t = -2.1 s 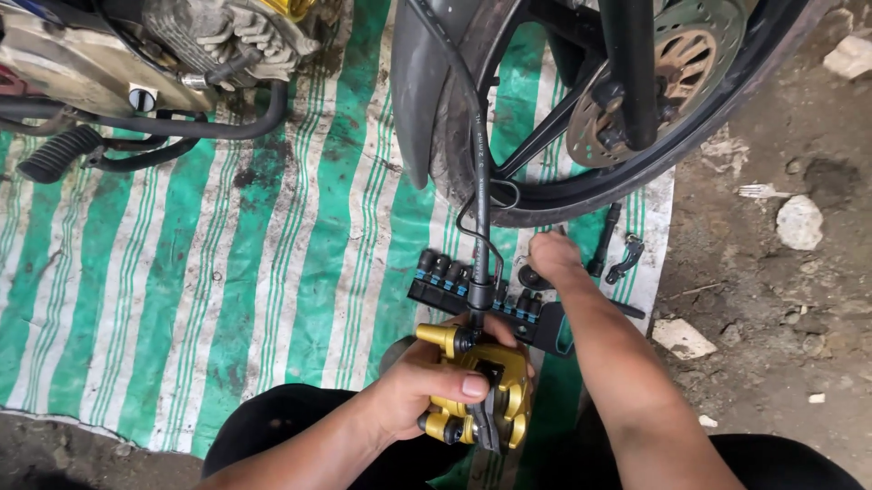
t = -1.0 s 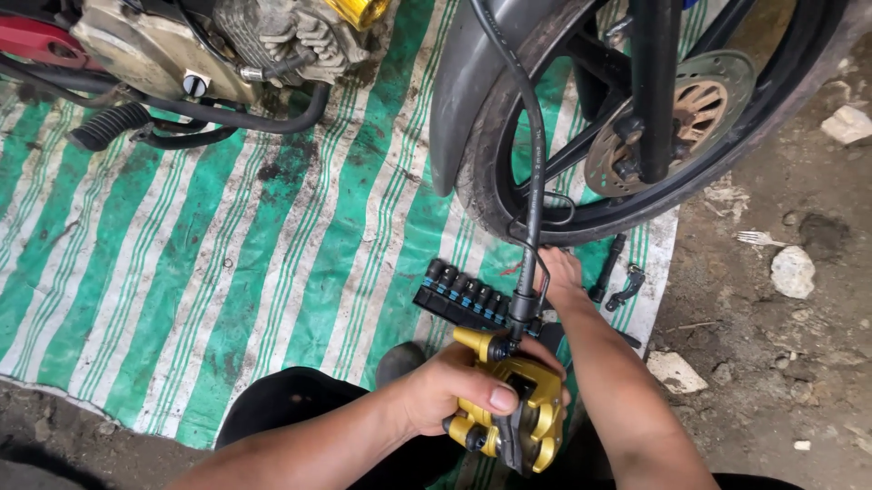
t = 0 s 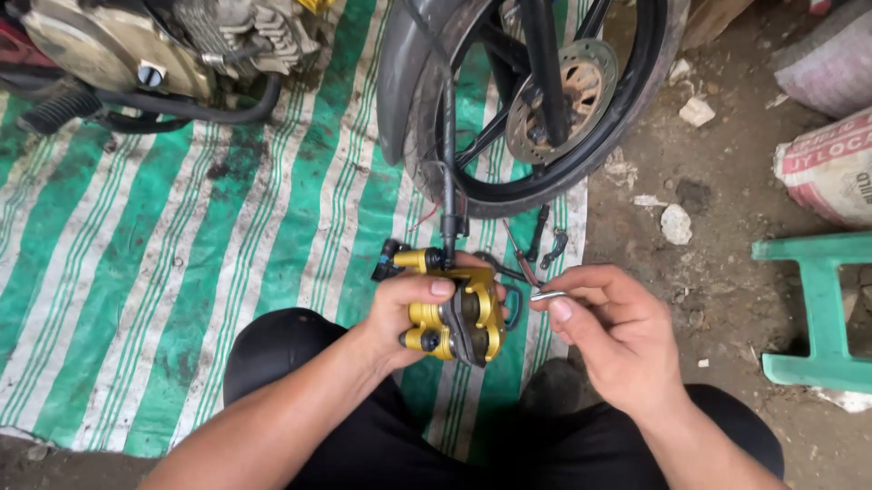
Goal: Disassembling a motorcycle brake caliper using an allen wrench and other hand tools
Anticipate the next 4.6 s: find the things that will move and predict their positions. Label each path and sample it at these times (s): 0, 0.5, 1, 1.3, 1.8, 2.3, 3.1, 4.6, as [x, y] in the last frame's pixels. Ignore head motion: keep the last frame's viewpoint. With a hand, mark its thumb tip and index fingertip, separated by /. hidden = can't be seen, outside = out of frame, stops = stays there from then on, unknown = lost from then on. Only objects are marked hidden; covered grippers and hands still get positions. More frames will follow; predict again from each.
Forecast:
silver allen wrench: [556, 295] [521, 298] [518, 300] [513, 303] [530, 301] [542, 328] [513, 289] [517, 304]
left hand: [440, 291]/[483, 268] [447, 296]/[489, 278] [449, 300]/[491, 279] [448, 299]/[494, 281] [458, 310]/[496, 281] [450, 288]/[480, 261] [455, 301]/[478, 271] [465, 312]/[485, 285]
right hand: [560, 310]/[556, 288] [521, 311]/[523, 297] [516, 311]/[519, 296] [516, 316]/[518, 300] [506, 305]/[513, 297] [528, 310]/[501, 289] [520, 295]/[512, 307] [510, 306]/[514, 308]

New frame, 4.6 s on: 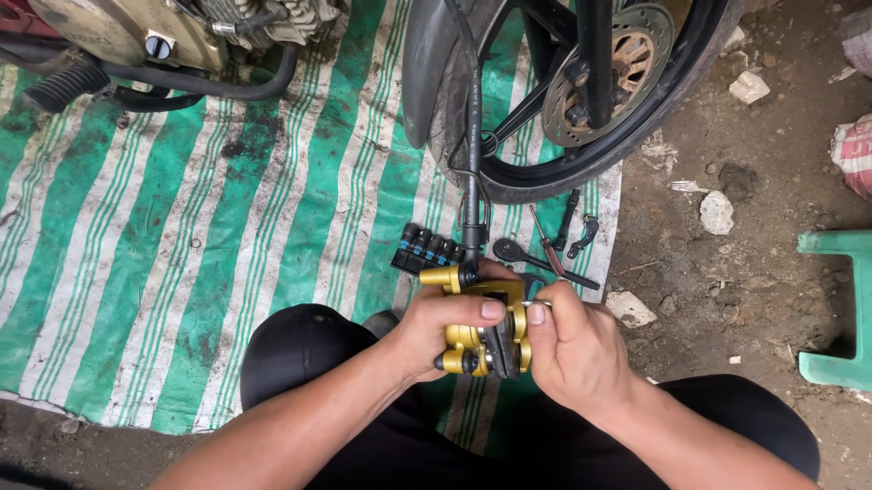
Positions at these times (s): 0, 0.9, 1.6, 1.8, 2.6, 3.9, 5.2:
gold brake caliper: [484, 324] [473, 316] [464, 303] [465, 303] [466, 305] [456, 307] [454, 300]
silver allen wrench: [545, 305] [538, 303] [537, 343] [532, 335] [528, 328] [504, 327] [527, 316]
left hand: [489, 312]/[511, 282] [483, 303]/[507, 275] [463, 286]/[494, 260] [467, 287]/[495, 259] [463, 281]/[496, 264] [442, 278]/[478, 258] [452, 270]/[483, 260]
right hand: [538, 307]/[541, 309] [534, 310]/[526, 296] [533, 319]/[538, 353] [529, 319]/[530, 350] [518, 330]/[524, 343] [504, 341]/[505, 327] [540, 310]/[530, 295]

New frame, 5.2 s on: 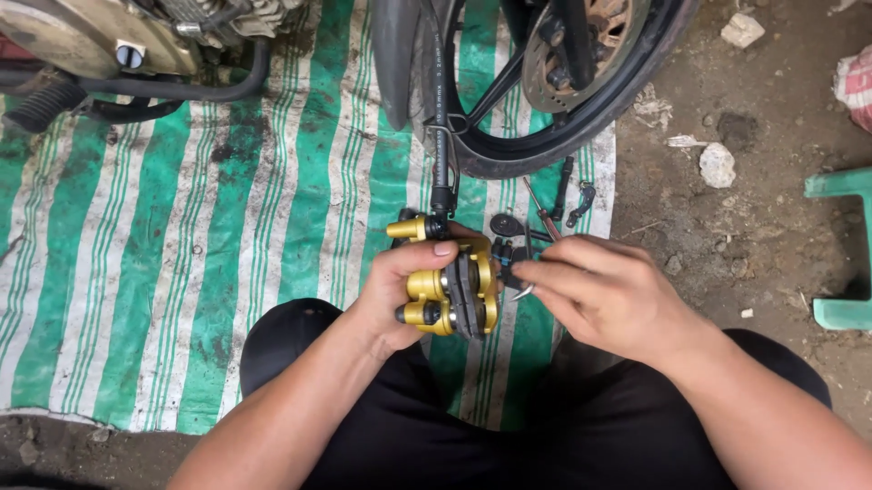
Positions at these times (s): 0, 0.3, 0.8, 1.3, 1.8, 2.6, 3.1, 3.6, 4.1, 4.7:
gold brake caliper: [451, 282] [454, 272] [421, 254] [433, 261] [432, 247] [456, 248] [468, 263] [441, 276] [445, 278] [452, 283]
silver allen wrench: [525, 291] hidden hidden hidden hidden [543, 246] [534, 308] [518, 266] [512, 268] [506, 266]
left hand: [445, 251]/[478, 239] [454, 245]/[478, 232] [450, 227]/[445, 219] [438, 243]/[453, 221] [433, 227]/[448, 208] [470, 214]/[481, 206] [476, 265]/[499, 223] [431, 278]/[481, 227] [435, 278]/[482, 229] [439, 286]/[484, 237]
right hand: [538, 284]/[525, 269] [535, 266]/[527, 266] [474, 293]/[470, 293] [456, 238]/[451, 236] [469, 255]/[463, 249] [529, 215]/[520, 198] [540, 274]/[527, 268] [515, 272]/[515, 260] [508, 270]/[504, 261] [508, 269]/[504, 260]

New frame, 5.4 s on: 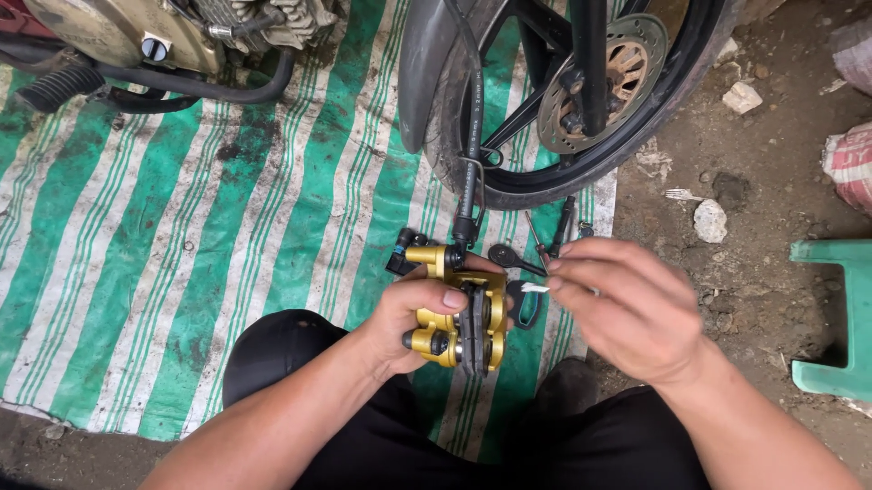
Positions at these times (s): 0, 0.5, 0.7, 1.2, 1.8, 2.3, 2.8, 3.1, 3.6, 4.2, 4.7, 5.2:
silver allen wrench: [538, 289] [524, 332] [527, 335] [516, 296] [527, 329] [533, 346] [523, 327] [521, 296] [513, 286] [528, 350] [529, 347] [519, 295]
right hand: [559, 285]/[542, 290] [525, 294]/[522, 293] [521, 298]/[521, 297] [515, 294]/[513, 294] [528, 296]/[525, 304] [524, 291]/[524, 304] [511, 306]/[515, 313] [521, 313]/[512, 292] [518, 277]/[512, 278] [525, 289]/[517, 305] [522, 290]/[522, 308] [514, 302]/[515, 301]

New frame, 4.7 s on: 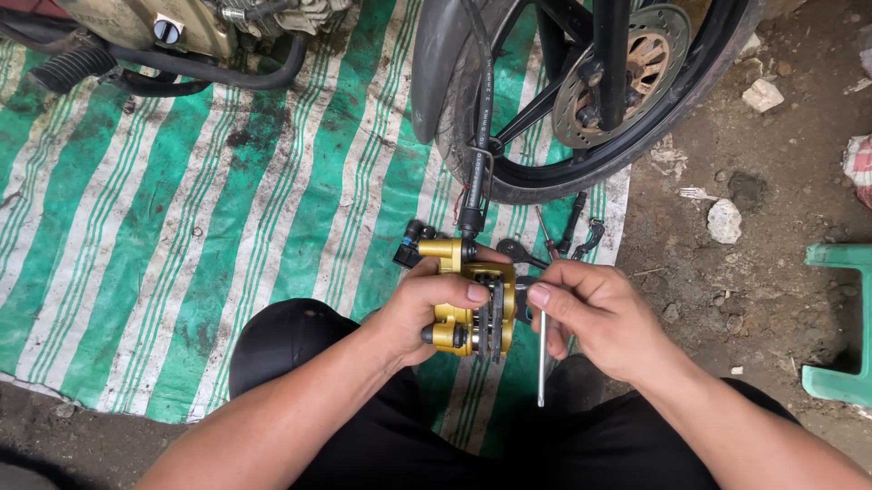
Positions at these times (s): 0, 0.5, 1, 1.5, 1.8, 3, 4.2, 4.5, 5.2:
gold brake caliper: [471, 301] [473, 305] [463, 293] [461, 287] [461, 291] [461, 291] [455, 283] stops
silver allen wrench: [542, 348] [535, 295] [548, 360] [535, 369] [538, 376] [529, 261] [538, 370] [513, 369] [530, 279]
left hand: [474, 312]/[511, 264] [473, 314]/[511, 268] [465, 293]/[500, 249] [460, 287]/[495, 241] [468, 296]/[497, 246] [455, 283]/[497, 246] [449, 273]/[483, 235] [451, 274]/[486, 234] [475, 273]/[490, 231]
right hand: [537, 290]/[536, 308] [530, 302]/[530, 301] [540, 306]/[540, 324] [524, 314]/[526, 335] [521, 311]/[524, 332] [531, 317]/[520, 317] [533, 309]/[516, 322] [549, 325]/[516, 292] [538, 287]/[524, 275]

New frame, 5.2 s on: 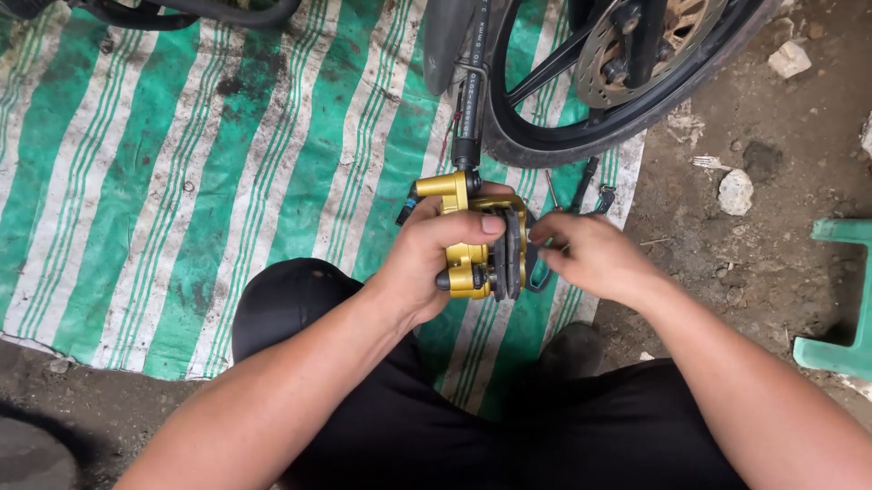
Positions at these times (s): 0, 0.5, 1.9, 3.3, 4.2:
gold brake caliper: [481, 241] [471, 229] [488, 246] [496, 273] [498, 278]
silver allen wrench: [541, 245] hidden [573, 231] [562, 264] [566, 266]
left hand: [499, 231]/[512, 188] [497, 224]/[509, 185] [502, 233]/[506, 215] [482, 256]/[533, 231] [487, 260]/[540, 239]
right hand: [549, 253]/[535, 241] [475, 258]/[473, 250] [583, 223]/[567, 173] [572, 281]/[578, 265] [570, 276]/[581, 264]

